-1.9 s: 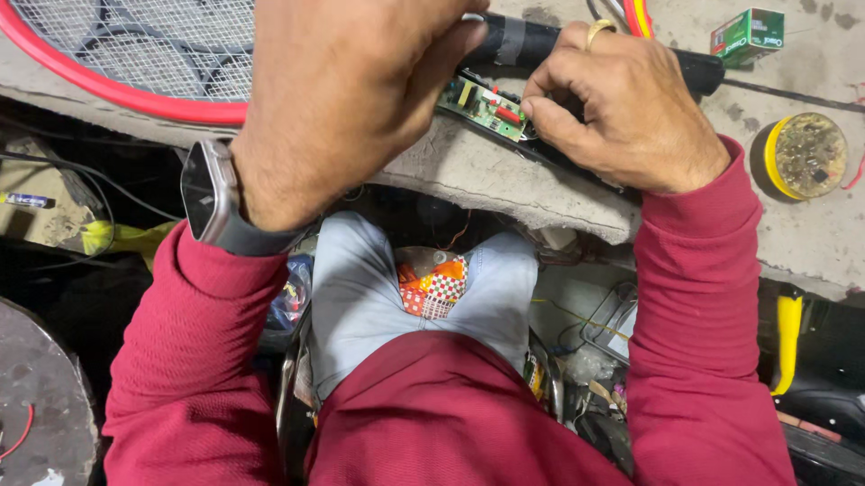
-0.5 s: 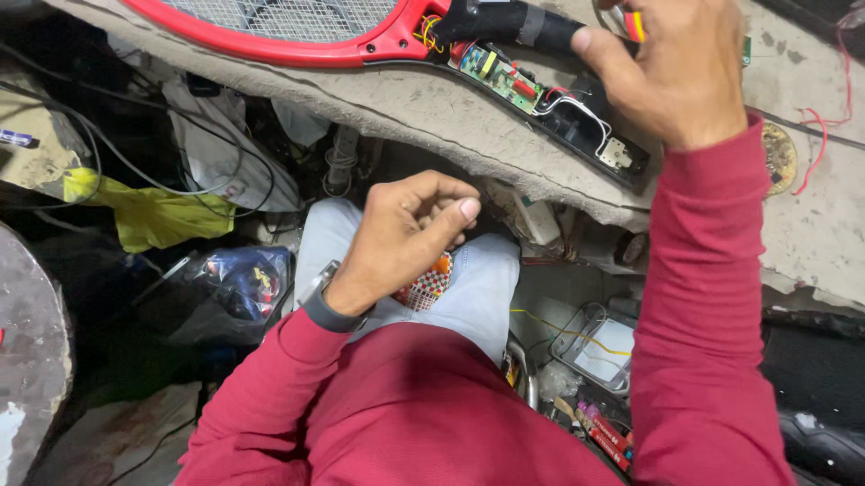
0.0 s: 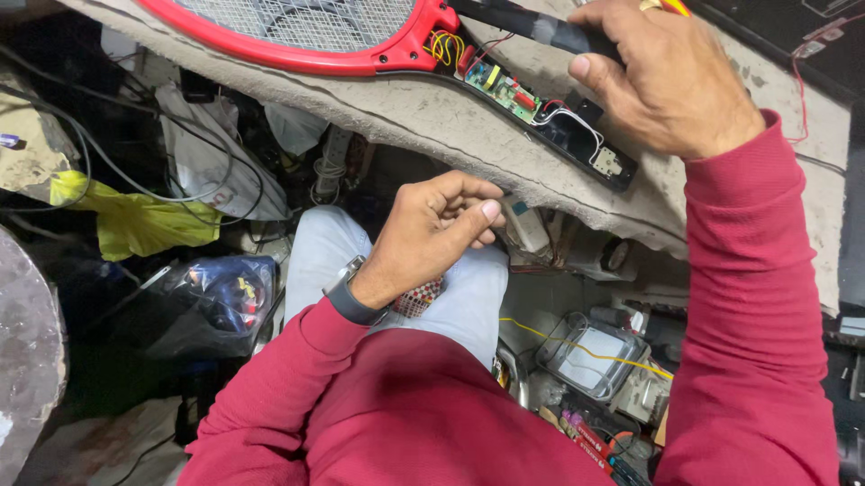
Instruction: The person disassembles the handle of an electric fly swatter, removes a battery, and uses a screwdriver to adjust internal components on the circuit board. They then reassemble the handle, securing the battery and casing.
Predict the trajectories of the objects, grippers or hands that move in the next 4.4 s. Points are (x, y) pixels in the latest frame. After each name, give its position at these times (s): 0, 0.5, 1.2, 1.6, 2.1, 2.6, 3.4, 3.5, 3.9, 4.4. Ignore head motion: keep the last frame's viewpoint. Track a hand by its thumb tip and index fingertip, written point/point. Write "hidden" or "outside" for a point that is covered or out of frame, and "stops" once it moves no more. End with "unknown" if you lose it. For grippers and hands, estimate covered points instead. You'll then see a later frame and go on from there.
red electric fly swatter: (439, 45) (439, 45) (422, 97) (430, 117) (431, 120) (429, 122) (423, 113) (424, 100) (447, 128) (443, 126)
black handle cover: (557, 34) (561, 61) (537, 120) (542, 128) stops
black rectangular battery: (588, 113) (588, 113) (588, 113) (562, 184) (579, 182) (578, 209) (548, 212) (542, 211) (549, 216) (542, 209)
strip of grey tape: (545, 30) (550, 53) (523, 110) (517, 116) stops
left hand: (488, 209)/(496, 196) (529, 214)/(529, 174) (534, 217)/(505, 168) (530, 224)/(511, 178) (532, 220)/(516, 175) (546, 227)/(514, 178) (544, 213)/(518, 169) (539, 212)/(514, 167) (531, 203)/(525, 172) (537, 220)/(525, 175)
right hand: (591, 75)/(592, 32) (575, 92)/(574, 47) (564, 155)/(567, 93) (597, 191)/(572, 162) (600, 193)/(569, 158) (586, 232)/(584, 195) (572, 227)/(574, 195) (565, 228)/(575, 203) (537, 254)/(580, 212) (551, 229)/(568, 199)

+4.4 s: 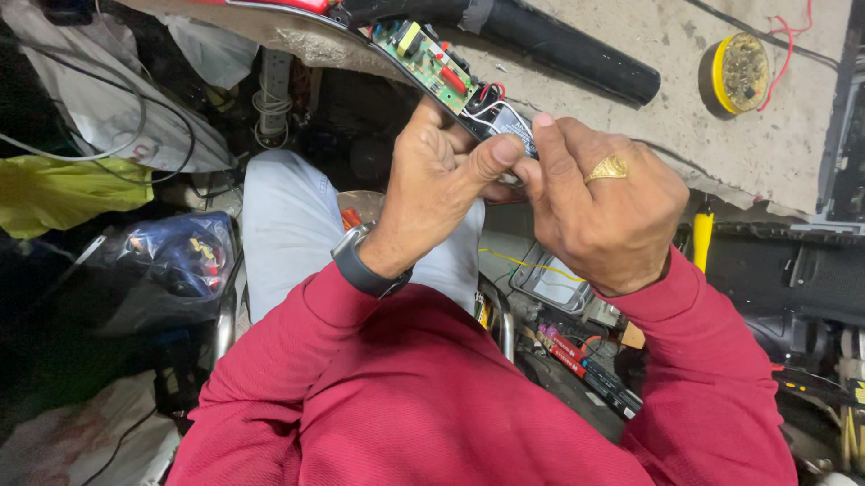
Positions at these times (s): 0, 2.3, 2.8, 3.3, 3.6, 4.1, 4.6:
red electric fly swatter: (378, 24) (353, 13) (311, 33) (313, 32) (316, 35) (315, 29) (310, 24)
black rectangular battery: (511, 131) (427, 224) (376, 257) (372, 249) (369, 257) (365, 253) (362, 247)
left hand: (507, 144)/(489, 90) (446, 222)/(434, 153) (380, 213)/(358, 146) (385, 214)/(349, 136) (383, 213)/(340, 122) (378, 209)/(339, 123) (374, 207)/(347, 132)

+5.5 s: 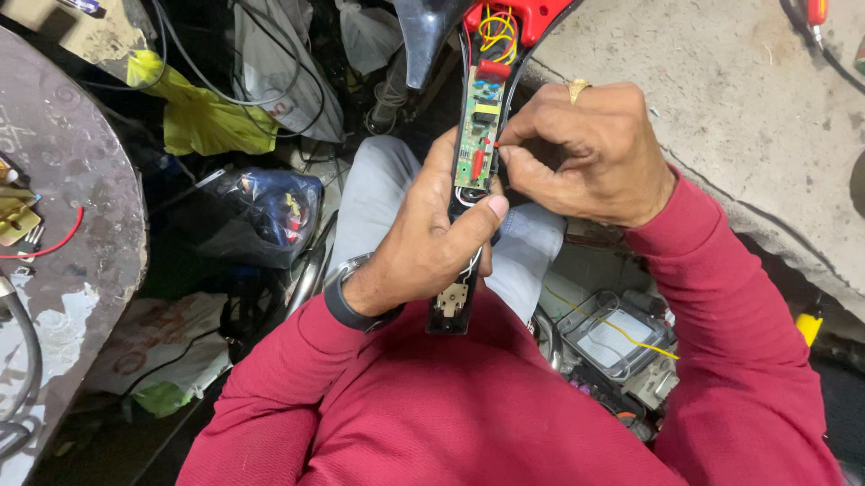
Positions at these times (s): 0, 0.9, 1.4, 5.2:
red electric fly swatter: (496, 36) (494, 32) (496, 33) (477, 32)
left hand: (501, 206)/(495, 137) (495, 201)/(482, 124) (490, 207)/(482, 121) (466, 190)/(368, 75)
right hand: (506, 148)/(514, 143) (520, 151)/(529, 145) (506, 189)/(489, 171) unknown

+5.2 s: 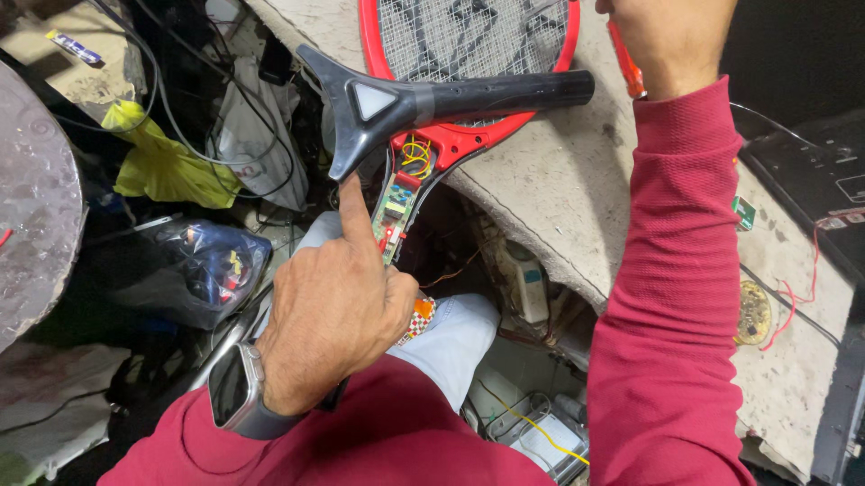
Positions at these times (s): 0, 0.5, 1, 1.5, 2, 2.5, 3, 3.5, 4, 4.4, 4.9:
red electric fly swatter: (416, 155) (414, 159) (408, 169) (399, 175) (402, 175) (419, 190) (481, 180) (488, 187) (486, 185) (490, 158) (525, 152)
black rectangular battery: hidden (370, 301) (356, 312) (355, 311) (359, 309) (385, 329) (474, 318) (487, 316) (486, 316) (497, 302) (568, 290)
left hand: (393, 274)/(325, 169) (393, 301)/(345, 198) (388, 308)/(383, 228) (382, 304)/(374, 231) (383, 309)/(379, 235) (397, 333)/(402, 242) (485, 334)/(468, 236) (499, 339)/(476, 230) (500, 339)/(472, 227) (504, 325)/(489, 228) (515, 304)/(497, 214)

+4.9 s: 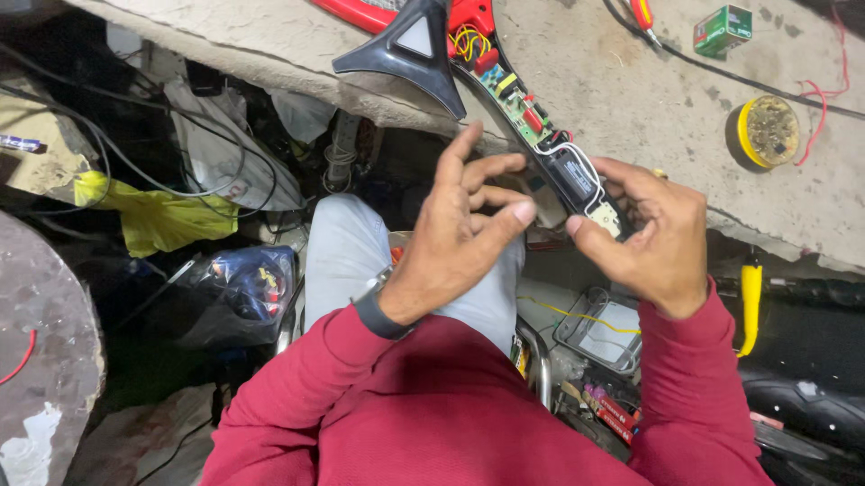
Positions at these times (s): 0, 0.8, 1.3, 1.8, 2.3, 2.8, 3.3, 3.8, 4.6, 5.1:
red electric fly swatter: (469, 40) outside stops
black handle cover: (416, 38) (416, 38) (416, 38) outside outside (570, 6) (587, 23) (586, 22) (598, 39) (591, 42)
black rectangular battery: (574, 175) (606, 120) stops
strip of grey tape: hidden hidden outside outside outside (549, 0) (543, 3) hidden hidden hidden
left hand: (523, 211)/(473, 126) (516, 145)/(520, 134) (666, 38)/(662, 21) (475, 165)/(469, 145) (409, 135)/(402, 117) (468, 50)/(479, 16) (506, 26)/(507, 4) outside (541, 7)/outside unknown
right hand: (578, 222)/(592, 162) (657, 125)/(678, 84) outside unknown

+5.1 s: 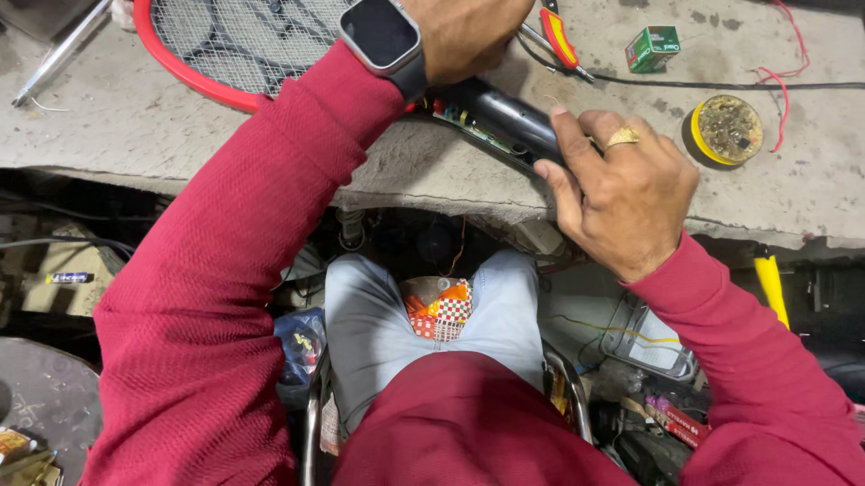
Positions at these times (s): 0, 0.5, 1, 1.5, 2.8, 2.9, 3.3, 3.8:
black handle cover: (500, 111) (502, 101) (478, 106) (498, 107) (484, 92) stops
right hand: (540, 170)/(554, 114) (562, 158)/(583, 123) (548, 164)/(566, 127) (561, 154)/(578, 116) (522, 139)/(524, 129) (528, 136)/(528, 128) (530, 139)/(523, 130) (516, 118)/(507, 106)

